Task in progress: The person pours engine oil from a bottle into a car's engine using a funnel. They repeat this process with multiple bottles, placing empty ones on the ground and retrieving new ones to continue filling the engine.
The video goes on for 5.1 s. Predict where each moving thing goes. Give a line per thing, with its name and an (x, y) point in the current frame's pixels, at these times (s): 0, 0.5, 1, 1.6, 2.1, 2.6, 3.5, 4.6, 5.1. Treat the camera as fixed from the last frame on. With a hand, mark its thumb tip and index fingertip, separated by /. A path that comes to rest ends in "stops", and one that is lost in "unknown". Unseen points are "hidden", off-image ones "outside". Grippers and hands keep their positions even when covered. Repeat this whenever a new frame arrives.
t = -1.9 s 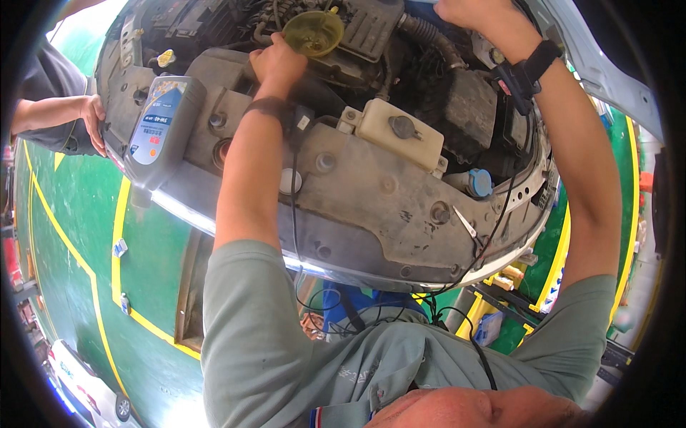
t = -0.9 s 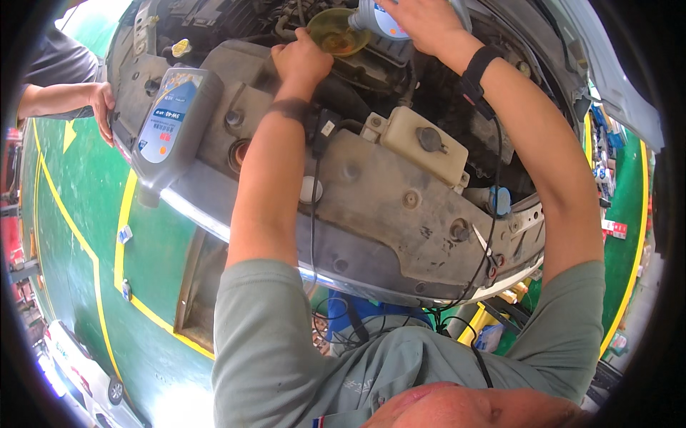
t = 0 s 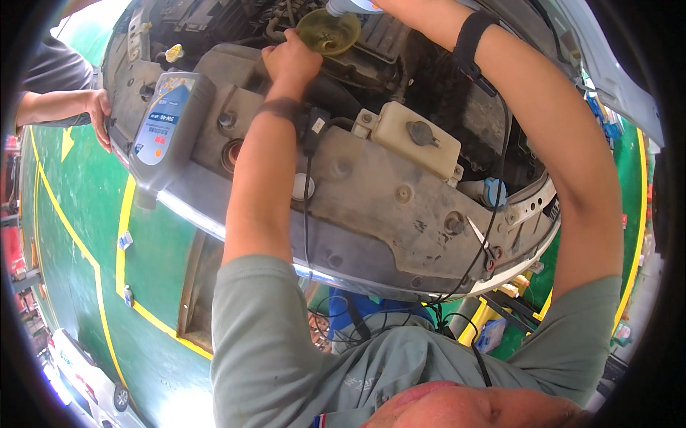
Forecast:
grey oil bottle with blue label: (356, 4) (340, 7) (336, 7) (351, 9) (386, 15) (398, 36) (584, 200) (578, 278) (567, 269)
left hand: (309, 55)/(293, 34) (306, 56)/(290, 35) (306, 55)/(292, 34) (308, 54)/(293, 32) (308, 54)/(292, 31) (306, 54)/(290, 33) (310, 56)/(282, 38) (315, 59)/(269, 38) (327, 60)/(290, 28)
right hand: outside outside outside outside (392, 12)/outside (386, 49)/outside (570, 228)/(589, 183) (569, 298)/(582, 273) (556, 291)/(569, 261)

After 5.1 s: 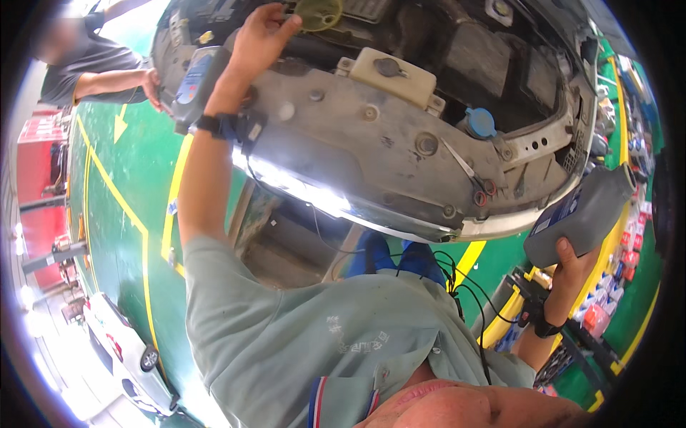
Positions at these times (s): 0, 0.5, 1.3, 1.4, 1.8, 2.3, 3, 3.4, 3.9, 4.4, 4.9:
grey oil bottle with blue label: (580, 217) (550, 216) (444, 180) (451, 179) (473, 188) (473, 189) (452, 208) (430, 249) (360, 275) (324, 274) (325, 288)
grey bottle cap: (285, 110) (288, 109) (506, 237) (516, 245) (520, 255) (526, 272) (451, 297) (358, 316) (277, 340) (266, 331) (279, 330)
left hand: (297, 24)/(275, 9) (289, 115)/(288, 95) (463, 230)/(473, 184) (470, 241)/(484, 205) (482, 254)/(496, 215) (496, 260)/(504, 221) (431, 286)/(435, 260) (370, 303)/(356, 285) (286, 332)/(280, 316) (280, 333)/(261, 317) (291, 327)/(286, 310)
right hand: (564, 241)/(585, 213) (512, 247)/(558, 183) (462, 275)/(527, 187) (472, 269)/(540, 195) (511, 262)/(569, 232) (521, 260)/(570, 232) (488, 264)/(526, 235) (437, 283)/(445, 266) (369, 308)/(337, 307) (333, 324)/(287, 323) (331, 318)/(284, 314)

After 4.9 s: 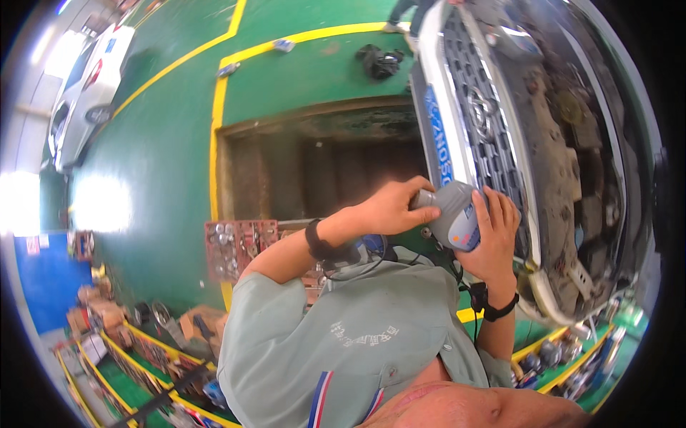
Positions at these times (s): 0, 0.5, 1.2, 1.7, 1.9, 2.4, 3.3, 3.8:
grey oil bottle with blue label: (452, 215) (322, 121) (281, 64) (255, 31) (255, 31) (255, 31) hidden hidden
grey oil bottle with blue label: (517, 43) (517, 43) (517, 43) (517, 43) (517, 43) (503, 41) (557, 54) (589, 186)
left hand: (435, 208)/(428, 194) (291, 140)/(297, 147) (335, 117)/(324, 124) (413, 91)/(393, 77) (458, 71)/(437, 49) (484, 45)/(469, 25) (548, 14)/(531, 6) (597, 177)/(596, 152)
right hand: (464, 237)/(476, 192) (474, 230)/(491, 186) (507, 238)/(527, 213) (531, 234)/(546, 228) (537, 226)/(548, 224) (537, 222)/(542, 225) (535, 222)/(541, 223) (572, 237)/(578, 232)

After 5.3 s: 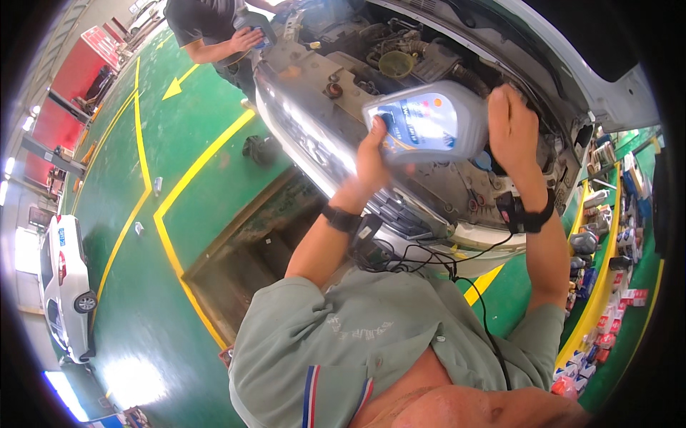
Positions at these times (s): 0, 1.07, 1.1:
grey oil bottle with blue label: (427, 125) (415, 160) (420, 153)
left hand: (379, 120)/(410, 127) (352, 151)/(373, 138) (362, 156)/(371, 135)
right hand: (489, 92)/(493, 108) (480, 102)/(478, 122) (480, 101)/(478, 120)

